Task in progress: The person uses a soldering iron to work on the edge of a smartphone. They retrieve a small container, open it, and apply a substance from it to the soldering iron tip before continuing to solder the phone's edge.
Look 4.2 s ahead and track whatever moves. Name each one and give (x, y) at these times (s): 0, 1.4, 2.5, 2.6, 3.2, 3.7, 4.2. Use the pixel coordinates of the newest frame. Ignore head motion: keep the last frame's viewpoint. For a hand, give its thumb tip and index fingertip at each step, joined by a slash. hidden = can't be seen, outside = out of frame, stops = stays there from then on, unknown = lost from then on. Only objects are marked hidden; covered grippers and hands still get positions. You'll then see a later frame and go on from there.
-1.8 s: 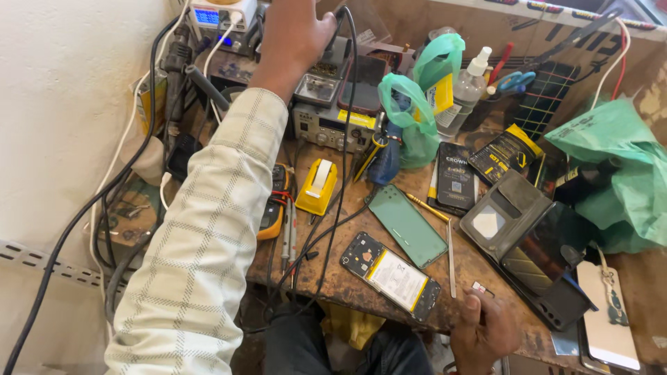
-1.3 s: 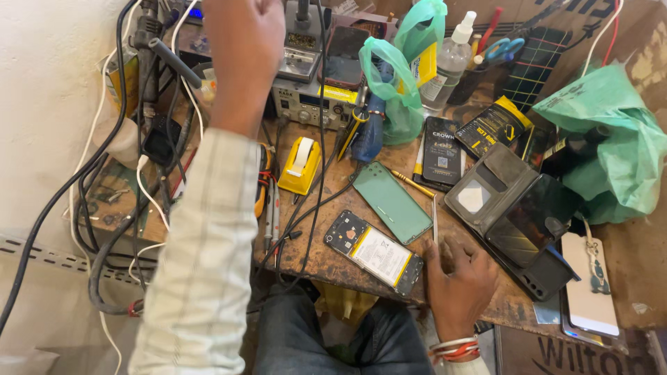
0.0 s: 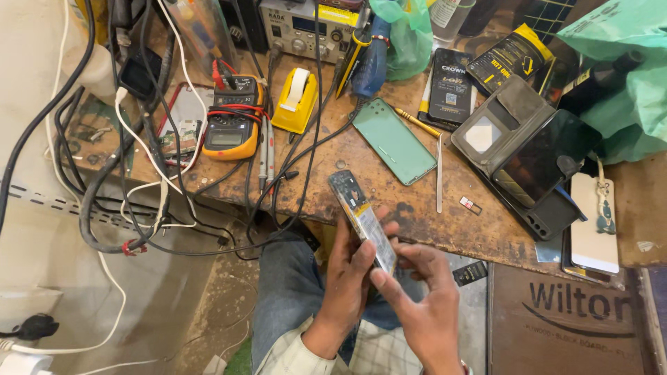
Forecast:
smartphone with back cover removed: (365, 225) (349, 290) (261, 287) (264, 283) stops
left hand: (368, 242)/(361, 201) (342, 324)/(332, 244) (263, 310)/(253, 267) (265, 305)/(255, 263) (262, 306)/(249, 266) (251, 308)/(242, 269) (259, 297)/(252, 263)
right hand: (379, 276)/(404, 251) (432, 182)/(447, 182) outside outside outside outside outside

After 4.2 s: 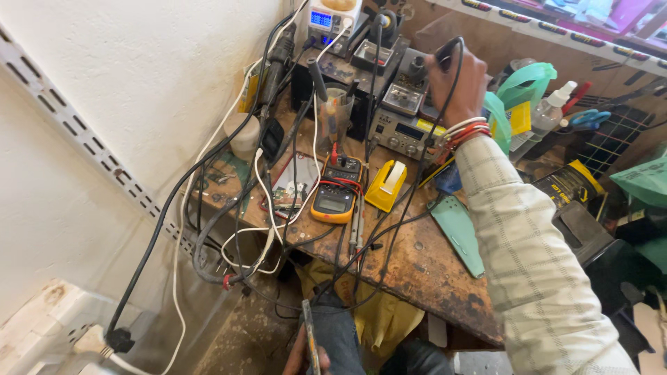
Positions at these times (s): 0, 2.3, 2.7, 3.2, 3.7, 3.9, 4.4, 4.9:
smartphone with back cover removed: (312, 342) (316, 344) (325, 360) (341, 368) (403, 332) (415, 303) (421, 286) (422, 283)
dark gray soldering iron: (442, 54) outside outside (468, 367) (533, 369) (552, 348) (516, 326) (511, 315)
left hand: (318, 360)/(312, 322) (309, 350)/(331, 361) (319, 368)/(338, 367) outside/(340, 346) (408, 339)/(396, 289) (421, 310)/(412, 265) (436, 297)/(414, 255) (436, 290)/(416, 250)
right hand: (428, 55)/(441, 60) outside outside (459, 360)/(463, 343) (512, 355)/(536, 333) (517, 329)/(529, 309) (495, 308)/(492, 302) (491, 303)/(483, 294)

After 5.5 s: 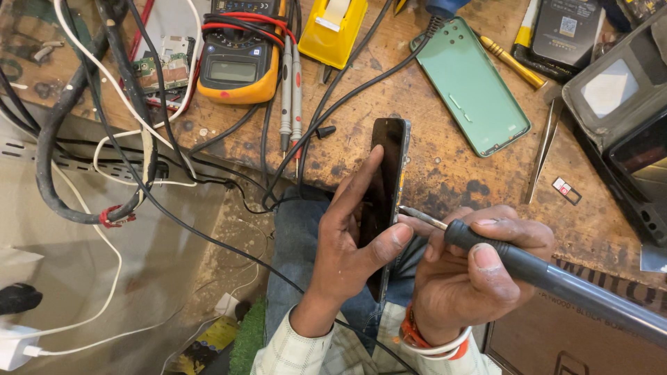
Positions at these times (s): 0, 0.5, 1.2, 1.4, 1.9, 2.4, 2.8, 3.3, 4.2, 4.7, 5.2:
smartphone with back cover removed: (386, 208) (386, 207) (387, 207) (387, 208) (381, 214) (373, 236) (387, 208) (380, 183) (393, 151) stops
dark gray soldering iron: (534, 271) (527, 270) (524, 271) (523, 274) (536, 269) (471, 189) (484, 164) (487, 133) (588, 110) (576, 103) (572, 108)
left hand: (404, 229)/(376, 151) (403, 231)/(378, 151) (403, 230)/(379, 150) (402, 232)/(379, 152) (404, 240)/(378, 154) (398, 225)/(402, 164) (401, 262)/(404, 169) (389, 181)/(382, 155) (385, 170)/(377, 143) stops
right hand: (490, 248)/(486, 228) (490, 250)/(483, 226) (488, 256)/(485, 226) (489, 257)/(486, 229) (514, 256)/(509, 220) (413, 139)/(437, 92) (444, 87)/(472, 53) (446, 82)/(483, 29) (491, 113)/(480, 115) (486, 103)/(478, 110) (488, 112)/(474, 116)

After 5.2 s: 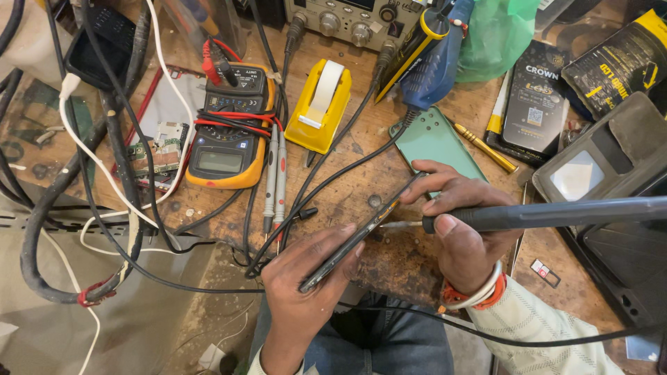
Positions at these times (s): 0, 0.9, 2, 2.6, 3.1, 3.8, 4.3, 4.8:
smartphone with back cover removed: (363, 232) (358, 230) (359, 234) (361, 234) (365, 202) (345, 137) (367, 166) (376, 147)
dark gray soldering iron: (519, 217) (510, 222) (510, 229) (519, 233) (534, 230) (540, 232) (537, 231) (543, 231)
left hand: (356, 251)/(346, 226) (353, 249)/(344, 223) (354, 252)/(345, 229) (356, 252)/(346, 229) (355, 231)/(340, 205) (343, 174)/(330, 146) (354, 197)/(347, 170) (374, 182)/(346, 145)
right hand: (446, 214)/(436, 211) (444, 221)/(435, 210) (446, 229)/(435, 214) (447, 228)/(436, 215) (479, 199)/(477, 174) (483, 186)/(484, 162) (483, 183)/(488, 155) (484, 182)/(489, 155)

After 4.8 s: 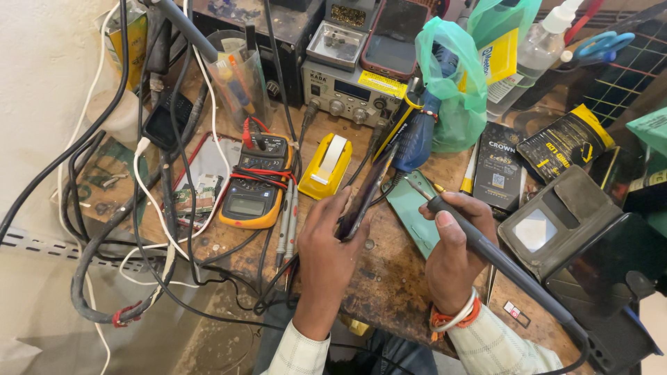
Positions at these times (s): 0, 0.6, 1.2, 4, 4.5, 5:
smartphone with back cover removed: (368, 190) (366, 192) (355, 188) stops
dark gray soldering iron: (492, 253) (480, 246) (454, 282) hidden hidden (404, 372)
left hand: (367, 218)/(346, 190) (375, 228)/(346, 191) (317, 326)/(291, 296) unknown
right hand: (447, 217)/(451, 198) (438, 211)/(442, 196) (422, 234)/(452, 218) unknown

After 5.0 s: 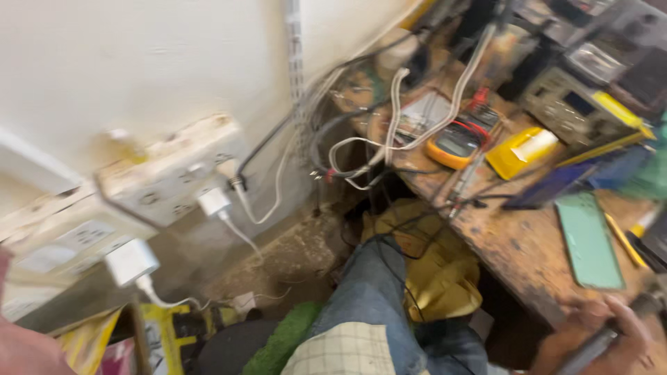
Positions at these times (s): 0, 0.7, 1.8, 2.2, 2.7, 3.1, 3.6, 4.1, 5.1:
dark gray soldering iron: (604, 339) outside outside outside outside outside outside outside outside
small white solder paste jar: (174, 320) (495, 338) (467, 335) (513, 351) (516, 354) (503, 345) (497, 358) (495, 358) (502, 361)
white jar lid with blue label: (163, 317) (546, 349) outside outside stops
right hand: (555, 264)/(588, 265) (519, 363)/(556, 374) outside outside (656, 352)/outside outside outside outside outside

